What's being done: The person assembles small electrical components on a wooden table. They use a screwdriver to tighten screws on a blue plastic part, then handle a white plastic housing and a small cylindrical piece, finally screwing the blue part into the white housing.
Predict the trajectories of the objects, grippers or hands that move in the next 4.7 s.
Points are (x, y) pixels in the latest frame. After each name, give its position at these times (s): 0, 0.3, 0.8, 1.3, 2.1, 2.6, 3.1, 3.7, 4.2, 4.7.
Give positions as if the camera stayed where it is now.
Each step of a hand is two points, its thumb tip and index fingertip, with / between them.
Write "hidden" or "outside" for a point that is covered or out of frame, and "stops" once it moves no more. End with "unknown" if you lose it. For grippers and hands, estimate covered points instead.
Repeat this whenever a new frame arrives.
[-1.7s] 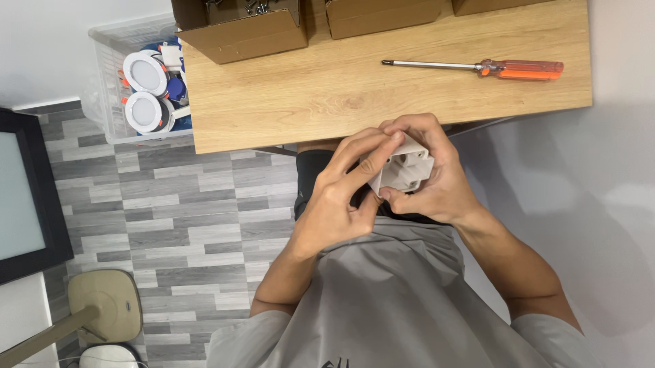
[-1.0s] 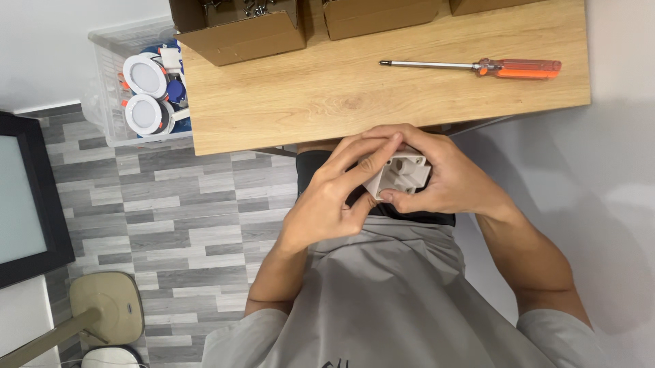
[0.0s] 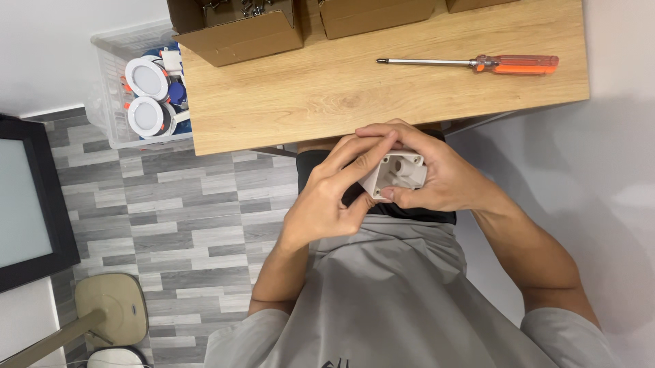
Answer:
hollow white plastic housing: (395, 174) (396, 172) (397, 173) (397, 174) (382, 175) (378, 176) (378, 176) (368, 178) (369, 193) (376, 199)
left hand: (363, 190)/(391, 139) (373, 184)/(394, 137) (371, 186)/(397, 137) (370, 187)/(397, 139) (377, 189)/(368, 153) (374, 194)/(357, 163) (375, 199)/(355, 168) (385, 200)/(342, 178) (396, 195)/(372, 160) (403, 189)/(372, 184)
right hand: (384, 191)/(362, 135) (377, 192)/(360, 134) (382, 191)/(363, 136) (381, 194)/(363, 137) (450, 162)/(420, 153) (426, 176)/(433, 170) (433, 172)/(429, 158) (405, 188)/(395, 152) (405, 193)/(383, 159) (394, 191)/(368, 145)

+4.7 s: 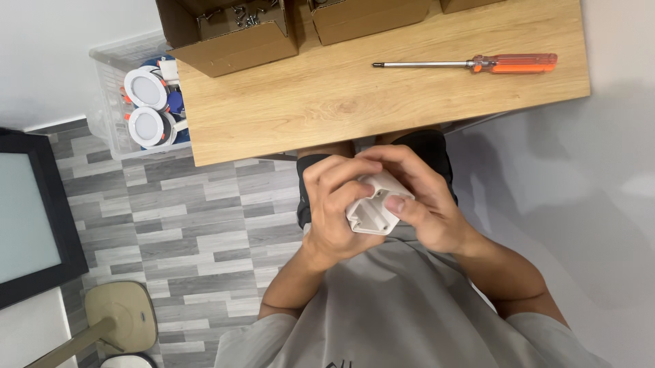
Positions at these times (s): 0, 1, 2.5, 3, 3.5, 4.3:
hollow white plastic housing: (376, 206) (383, 213) (380, 213) (379, 233) (383, 244) (373, 187)
left hand: (403, 196)/(371, 192) (402, 191)/(380, 195) (400, 189)/(376, 194) (400, 209)/(378, 214) (405, 224)/(383, 225) (384, 221)/(374, 150)
right hand: (393, 199)/(366, 152) (394, 192)/(358, 164) (394, 194)/(354, 163) (393, 212)/(355, 181) (399, 226)/(358, 190) (394, 182)/(380, 144)

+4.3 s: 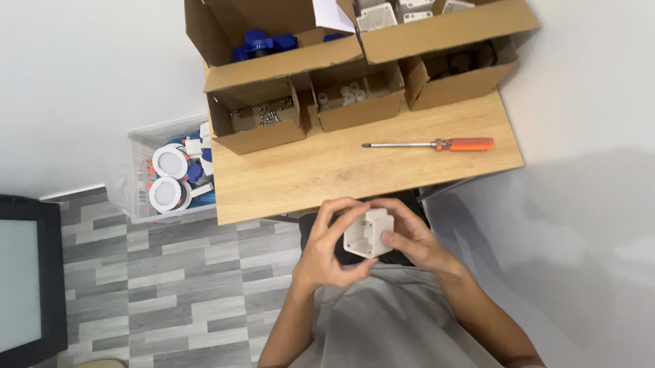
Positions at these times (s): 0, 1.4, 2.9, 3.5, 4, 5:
hollow white plastic housing: (368, 233) outside hidden hidden hidden hidden
white socket housing with blue cover: hidden hidden (212, 145) (171, 188) (305, 175) (351, 157)
small white cylindrical piece: hidden hidden hidden hidden (299, 182) (345, 159)
left hand: (379, 260)/(368, 205) (328, 260)/(327, 246) (227, 149)/(206, 139) (182, 188)/(144, 179) (320, 188)/(297, 157) (362, 160)/(336, 156)
right hand: (385, 232)/(372, 203) outside (341, 170)/(347, 176) (340, 173)/(343, 177) (327, 207)/(329, 152) (351, 173)/(355, 146)

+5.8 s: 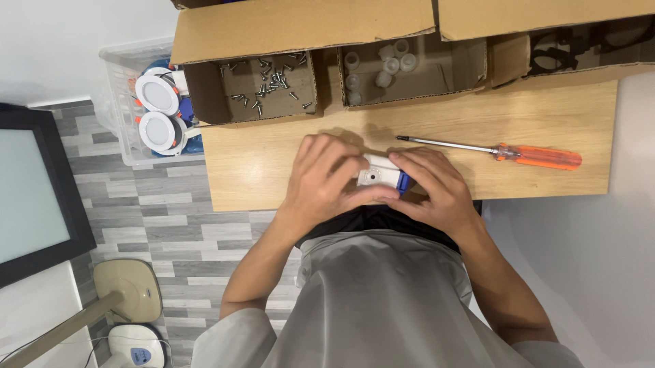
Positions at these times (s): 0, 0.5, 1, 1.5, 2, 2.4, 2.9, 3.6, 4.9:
white socket housing with blue cover: (382, 176) (385, 180) (384, 178) (383, 178) (382, 178) (382, 180) (381, 180) (382, 179) (370, 166)
small white cylindrical piece: (372, 177) (358, 167) (342, 156) (325, 145) (310, 144) (286, 139) (302, 138) (348, 138) hidden
left hand: (398, 192)/(367, 167) (389, 185)/(390, 171) (377, 184)/(390, 177) (326, 156)/(334, 130) (306, 150)/(313, 138) (262, 125)/(304, 111) (309, 148)/(293, 140) (370, 141)/(360, 129) (387, 186)/(382, 155)
right hand: (379, 193)/(393, 157) (379, 192)/(394, 155) (378, 192)/(393, 155) (379, 193)/(394, 157) (379, 194)/(393, 158) (378, 193)/(393, 157) (378, 193)/(392, 158) (377, 194)/(392, 158) (526, 173)/(546, 157)

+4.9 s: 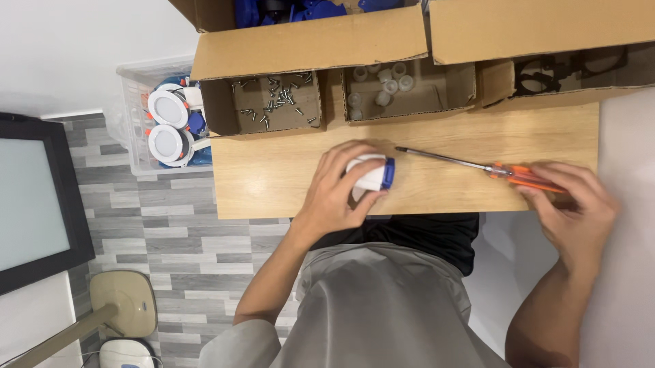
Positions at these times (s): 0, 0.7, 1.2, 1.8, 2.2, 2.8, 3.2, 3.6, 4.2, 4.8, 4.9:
white socket housing with blue cover: (370, 173) (360, 164) stops
orange-handled screwdriver: (488, 169) (478, 189) (476, 192) (475, 192) (474, 196) (473, 196) (472, 196) (475, 194) stops
left hand: (386, 192)/(381, 162) (379, 180)/(370, 152) stops
right hand: (518, 183)/(536, 168) (538, 200)/(541, 187) (523, 196)/(526, 190) (526, 218)/(524, 188) (515, 203)/(521, 186) (508, 203)/(511, 189) (521, 192)/(505, 181) (508, 206)/(519, 193) (512, 206)/(521, 191) (512, 206)/(518, 198) (510, 212)/(521, 204)

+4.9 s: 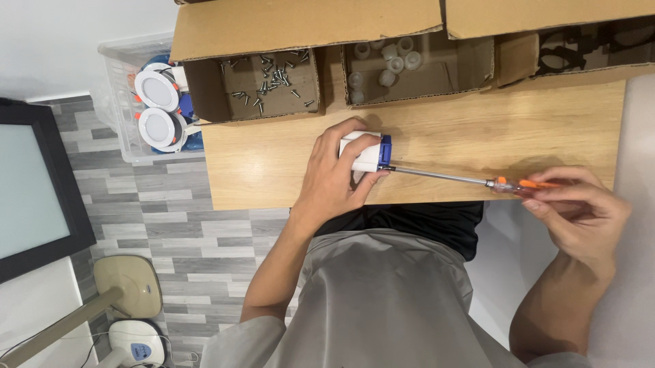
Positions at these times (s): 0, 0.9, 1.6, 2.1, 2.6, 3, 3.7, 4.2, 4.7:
orange-handled screwdriver: (490, 184) (487, 188) (489, 188) (491, 186) (493, 187) (498, 187) (524, 181) (527, 192) (510, 182)
left hand: (387, 169)/(377, 137) (386, 169)/(375, 137) (379, 172)/(374, 138) (380, 173)/(374, 138) (383, 171)/(373, 142) (384, 171)/(372, 144) (275, 109)/(272, 110) (391, 182)/(373, 135) (381, 173)/(376, 160)
right hand: (524, 201)/(537, 193) (544, 177)/(525, 180) (539, 181)/(529, 183) (529, 206)/(541, 194) (527, 210)/(542, 214) (530, 212)/(549, 226) (580, 203)/(597, 196) (603, 197)/(608, 187) (582, 191)/(591, 179)

